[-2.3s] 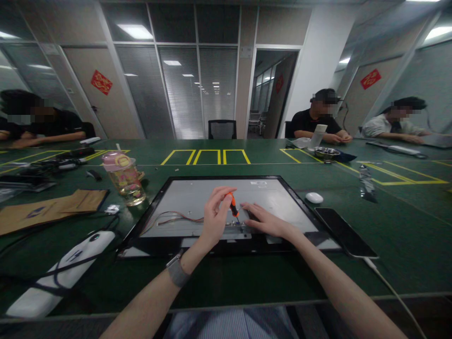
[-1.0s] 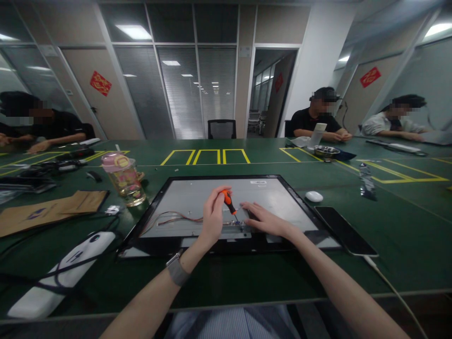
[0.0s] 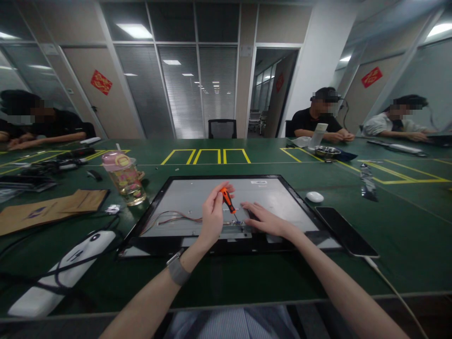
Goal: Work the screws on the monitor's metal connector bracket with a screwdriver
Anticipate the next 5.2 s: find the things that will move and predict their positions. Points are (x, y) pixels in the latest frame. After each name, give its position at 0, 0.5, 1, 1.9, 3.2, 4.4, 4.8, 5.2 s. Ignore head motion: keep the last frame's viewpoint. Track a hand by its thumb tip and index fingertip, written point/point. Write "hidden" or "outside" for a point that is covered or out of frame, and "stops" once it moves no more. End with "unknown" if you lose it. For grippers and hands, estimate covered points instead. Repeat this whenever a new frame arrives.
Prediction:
left hand: (222, 192)/(228, 184) (229, 195)/(234, 184) (230, 197)/(235, 188) (232, 197)/(232, 191) (228, 193)/(232, 190) (235, 198)/(237, 191) (230, 196)/(235, 190) (229, 196)/(234, 186)

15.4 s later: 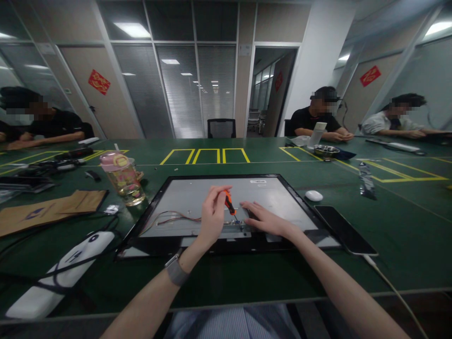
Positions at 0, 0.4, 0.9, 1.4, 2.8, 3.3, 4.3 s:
left hand: (224, 192)/(231, 190) (226, 193)/(232, 188) (226, 193)/(232, 188) (233, 197)/(235, 195) (232, 198)/(235, 195) (222, 195)/(234, 193) (223, 195)/(233, 193)

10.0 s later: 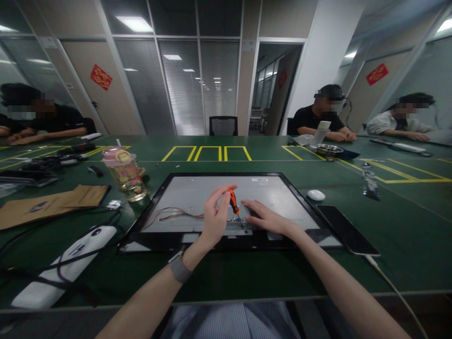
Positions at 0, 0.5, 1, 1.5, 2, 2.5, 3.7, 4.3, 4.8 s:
left hand: (228, 194)/(235, 188) (230, 193)/(236, 190) (235, 196)/(238, 193) (234, 195)/(240, 190) (232, 194)/(239, 190) (236, 197)/(240, 193) (238, 198)/(241, 194) (231, 195)/(239, 189) (239, 198)/(235, 191)

